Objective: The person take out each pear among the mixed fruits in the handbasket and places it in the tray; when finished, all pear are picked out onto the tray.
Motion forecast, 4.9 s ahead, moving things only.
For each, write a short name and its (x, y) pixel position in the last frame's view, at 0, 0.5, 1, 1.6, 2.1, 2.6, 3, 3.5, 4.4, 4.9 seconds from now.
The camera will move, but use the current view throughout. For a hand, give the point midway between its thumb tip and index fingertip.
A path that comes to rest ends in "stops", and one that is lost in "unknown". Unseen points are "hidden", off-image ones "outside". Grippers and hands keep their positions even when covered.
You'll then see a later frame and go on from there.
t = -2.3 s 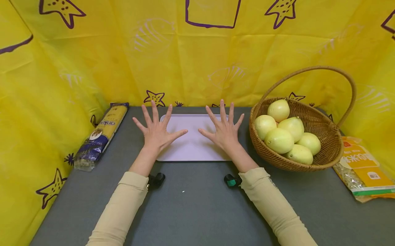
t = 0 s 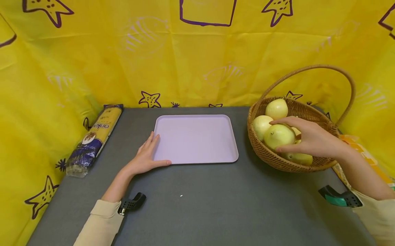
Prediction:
pale yellow pear: (280, 137) (273, 130) (248, 120) (215, 128) (199, 131) (187, 126) (177, 122) (171, 120) stops
right hand: (274, 138) (269, 125) (247, 114) (212, 123) (196, 126) (184, 122) (175, 118) (169, 116) (170, 120) (174, 124)

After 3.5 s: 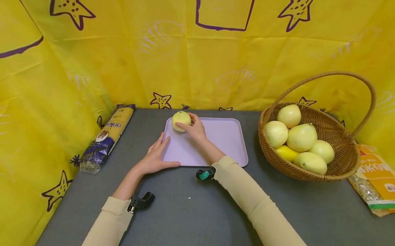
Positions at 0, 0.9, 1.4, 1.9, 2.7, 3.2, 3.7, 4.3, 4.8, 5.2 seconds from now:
right hand: (179, 118) (180, 122) (184, 125) (192, 135) (222, 154) (256, 158) (303, 130) (307, 128) (301, 135) (302, 133)

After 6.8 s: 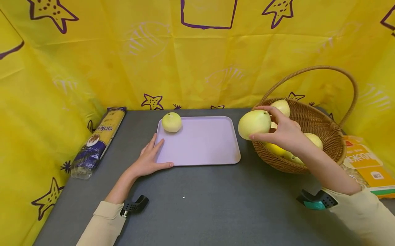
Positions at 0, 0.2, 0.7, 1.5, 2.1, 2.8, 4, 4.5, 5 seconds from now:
pale yellow pear: (254, 125) (243, 129) (219, 135) (205, 131) (201, 125) (197, 122) stops
right hand: (251, 121) (239, 127) (216, 134) (201, 129) (197, 123) (194, 120) (199, 125) (211, 133) (234, 140)

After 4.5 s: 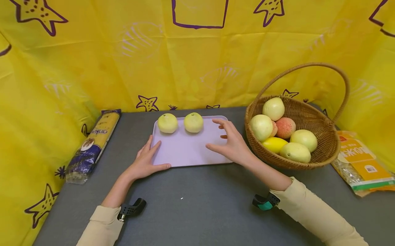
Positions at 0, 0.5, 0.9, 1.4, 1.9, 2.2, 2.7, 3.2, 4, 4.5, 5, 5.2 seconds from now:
pale yellow pear: (261, 127) (261, 127) (261, 127) (261, 127) (261, 128) (262, 128) (266, 128) (270, 128) (273, 128) (275, 126) (271, 124) (266, 124)
right hand: (207, 133) (230, 139) (250, 132) (259, 125) (258, 126) (258, 128) (264, 129) (268, 133) (270, 129) (274, 125) (270, 121) (265, 121)

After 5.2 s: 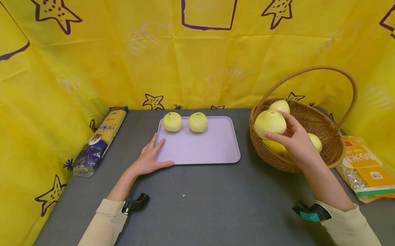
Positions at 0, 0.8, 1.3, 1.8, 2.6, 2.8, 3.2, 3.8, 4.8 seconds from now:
pale yellow pear: (270, 125) (234, 130) (226, 131) (223, 127) (222, 122) stops
right hand: (269, 122) (231, 128) (224, 129) (223, 125) (221, 120) (222, 119) (222, 119) (224, 124) (227, 144)

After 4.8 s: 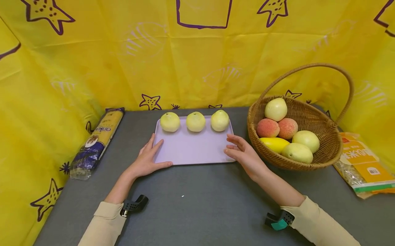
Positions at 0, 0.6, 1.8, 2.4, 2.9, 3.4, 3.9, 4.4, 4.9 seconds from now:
pale yellow pear: (297, 153) (297, 153) (297, 153) (296, 153) (296, 151) (294, 141) (286, 124) (272, 118) (248, 124)
right hand: (225, 144) (237, 148) (285, 145) (289, 152) (288, 152) (290, 136) (285, 118) (274, 110) (249, 115)

